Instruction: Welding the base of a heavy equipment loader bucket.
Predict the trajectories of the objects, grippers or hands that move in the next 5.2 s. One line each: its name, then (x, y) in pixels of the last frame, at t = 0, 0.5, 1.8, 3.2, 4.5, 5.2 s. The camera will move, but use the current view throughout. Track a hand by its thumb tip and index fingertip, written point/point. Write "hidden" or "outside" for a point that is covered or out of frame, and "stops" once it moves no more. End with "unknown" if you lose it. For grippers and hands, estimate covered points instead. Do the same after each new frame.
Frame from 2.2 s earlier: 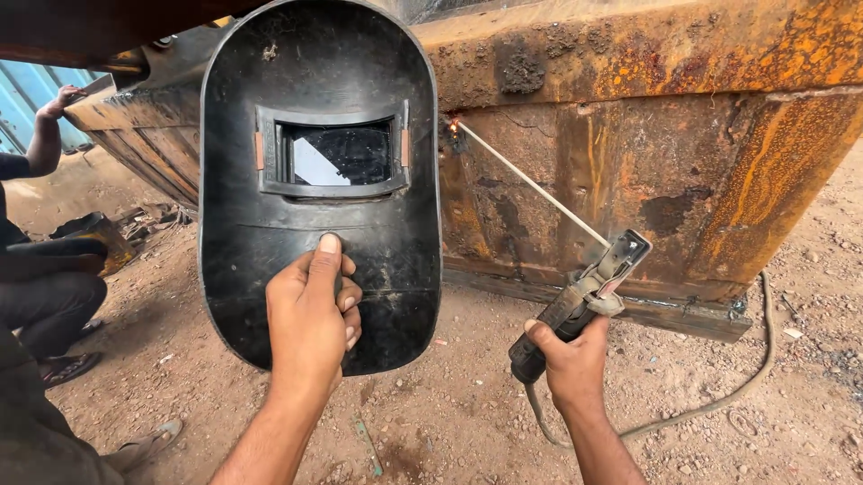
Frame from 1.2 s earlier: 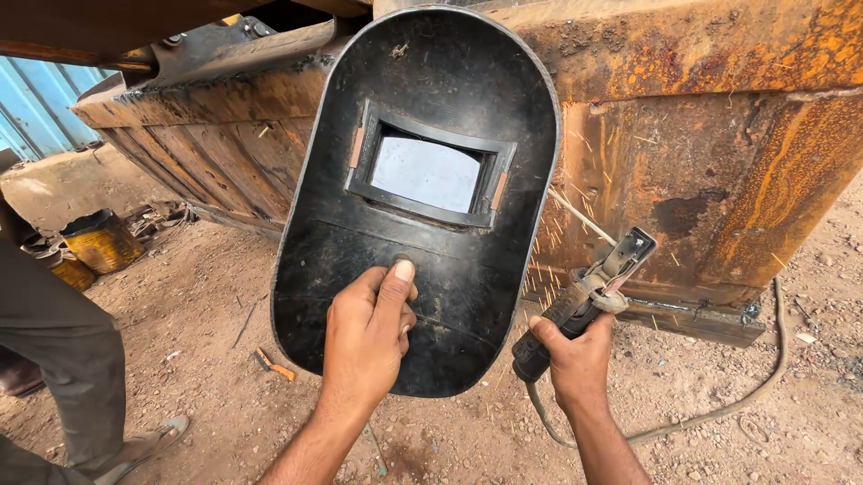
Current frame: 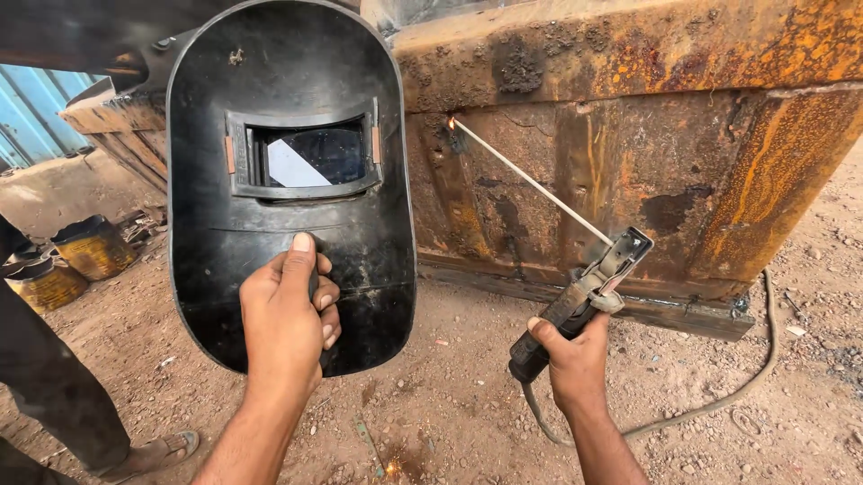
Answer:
black handheld welding shield: (291, 189) (306, 185) (400, 206) (318, 211) (404, 216) (404, 219)
left hand: (302, 236)/(326, 274) (316, 239)/(338, 276) (391, 271)/(398, 312) (326, 254)/(348, 290) (395, 277)/(406, 318) (395, 280)/(404, 321)

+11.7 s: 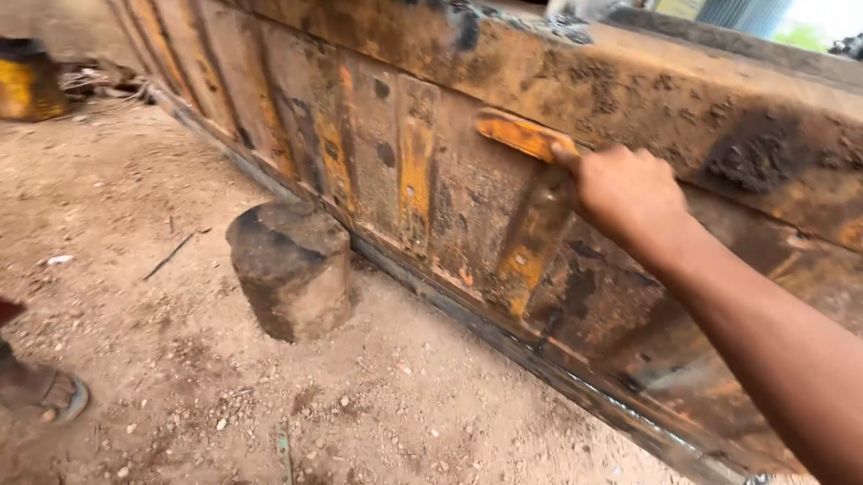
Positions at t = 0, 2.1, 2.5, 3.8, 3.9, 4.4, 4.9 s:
black handheld welding shield: hidden hidden (285, 327) (302, 287) (324, 282) (497, 290) (605, 314)
electrode holder with welding rod: hidden hidden outside (551, 400) (553, 398) hidden hidden

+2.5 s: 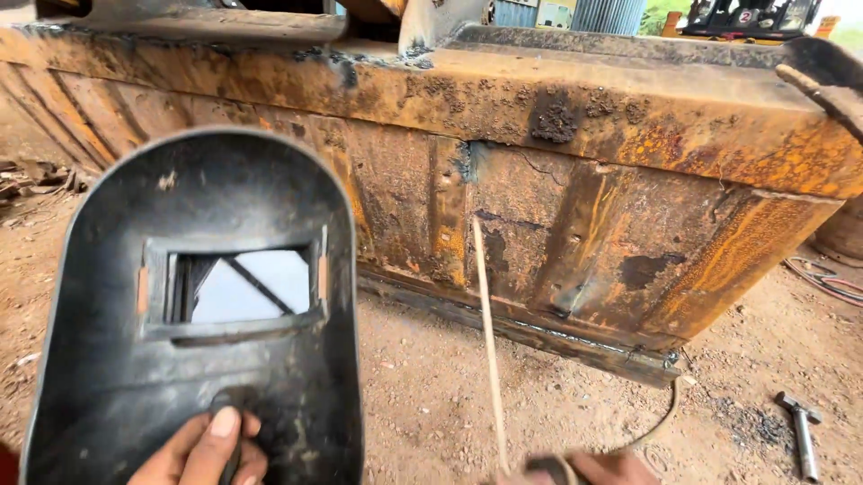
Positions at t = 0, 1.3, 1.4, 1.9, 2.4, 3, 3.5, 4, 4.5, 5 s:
black handheld welding shield: (200, 330) (186, 274) (204, 264) (349, 234) (433, 230) (434, 234) (406, 234) (398, 216) (345, 206) (265, 209)
electrode holder with welding rod: (553, 472) (458, 332) (460, 330) hidden hidden hidden hidden (526, 321) (495, 344) (483, 335)
left hand: (229, 414)/(244, 430) (219, 371)/(253, 393) (236, 359)/(269, 381) (350, 328)/(369, 358) (409, 333)/(421, 355) (412, 332)/(426, 355) (397, 320)/(407, 347) (373, 312)/(390, 341) (346, 300)/(365, 327) (283, 290)/(315, 318)
right hand: (560, 473)/(546, 442) (475, 358)/(479, 326) (476, 355)/(478, 324) (471, 353)/(493, 335) (478, 340)/(479, 325) (470, 345)/(472, 327) (465, 350)/(470, 327) (492, 335)/(487, 319) (495, 362)/(482, 326) (493, 361)/(487, 325)

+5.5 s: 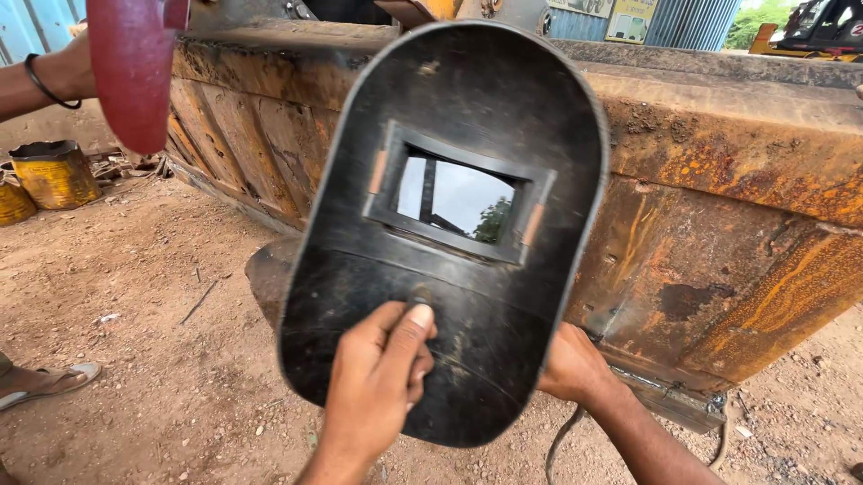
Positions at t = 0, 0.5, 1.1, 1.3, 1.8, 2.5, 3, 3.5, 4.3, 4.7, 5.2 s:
black handheld welding shield: (444, 234) (477, 244) (440, 233) (350, 208) (343, 213) (457, 243) (424, 233) (328, 213) (451, 247) (453, 248) (436, 242)
electrode holder with welding rod: hidden hidden hidden (507, 358) (513, 345) (523, 352) (531, 358) (516, 349) hidden hidden (540, 360)
left hand: (420, 312)/(429, 341) (446, 322)/(455, 354) (420, 313)/(431, 342) (363, 287)/(383, 316) (348, 288)/(369, 318) (432, 320)/(444, 353) (409, 312)/(422, 342) (339, 286)/(363, 316) (428, 323)/(440, 353) (432, 323)/(443, 357) (418, 321)/(431, 352)
right hand: (508, 363)/(521, 344) (520, 373)/(522, 353) (510, 370)/(522, 351) (514, 382)/(513, 349) (518, 373)/(520, 335) (512, 360)/(524, 345) (512, 366)/(519, 344) (524, 374)/(522, 336) (518, 371)/(528, 345) (512, 370)/(525, 341) (520, 368)/(529, 344)

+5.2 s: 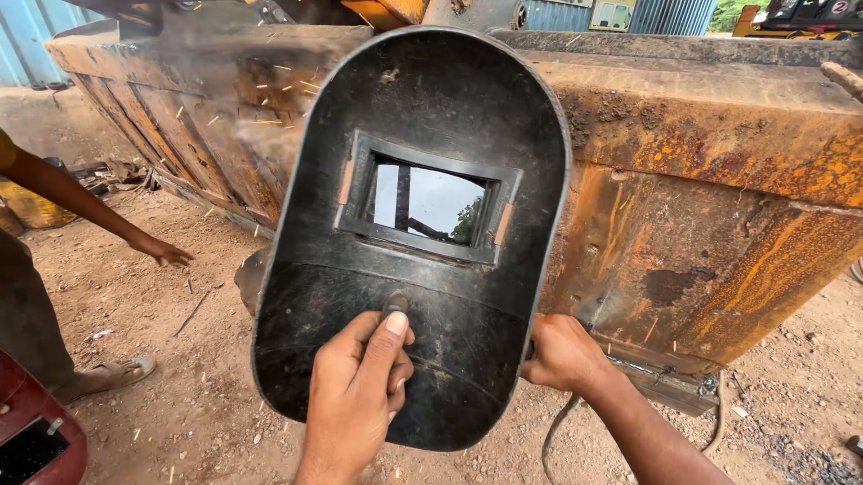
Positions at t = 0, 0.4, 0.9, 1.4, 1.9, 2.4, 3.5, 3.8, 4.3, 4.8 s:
black handheld welding shield: (411, 238) (295, 217) (327, 219) (442, 244) (436, 244) (405, 233) (420, 229) (444, 241) (437, 240) (296, 212)
electrode holder with welding rod: (529, 350) (506, 343) (513, 337) (519, 343) (525, 349) (531, 355) hidden hidden hidden (525, 351)
left hand: (396, 317)/(412, 348) (314, 288)/(341, 316) (337, 296)/(364, 324) (420, 325)/(434, 355) (419, 324)/(432, 355) (395, 316)/(411, 345) (399, 317)/(415, 348) (421, 327)/(435, 356) (417, 325)/(432, 356) (319, 290)/(343, 317)
right hand: (509, 360)/(517, 335) (515, 369)/(511, 329) (518, 363)/(508, 312) (503, 355)/(520, 324) (509, 362)/(519, 328) (519, 371)/(523, 340) (520, 360)/(532, 336) (518, 362)/(526, 326) (517, 361)/(527, 331) (537, 376)/(531, 335)

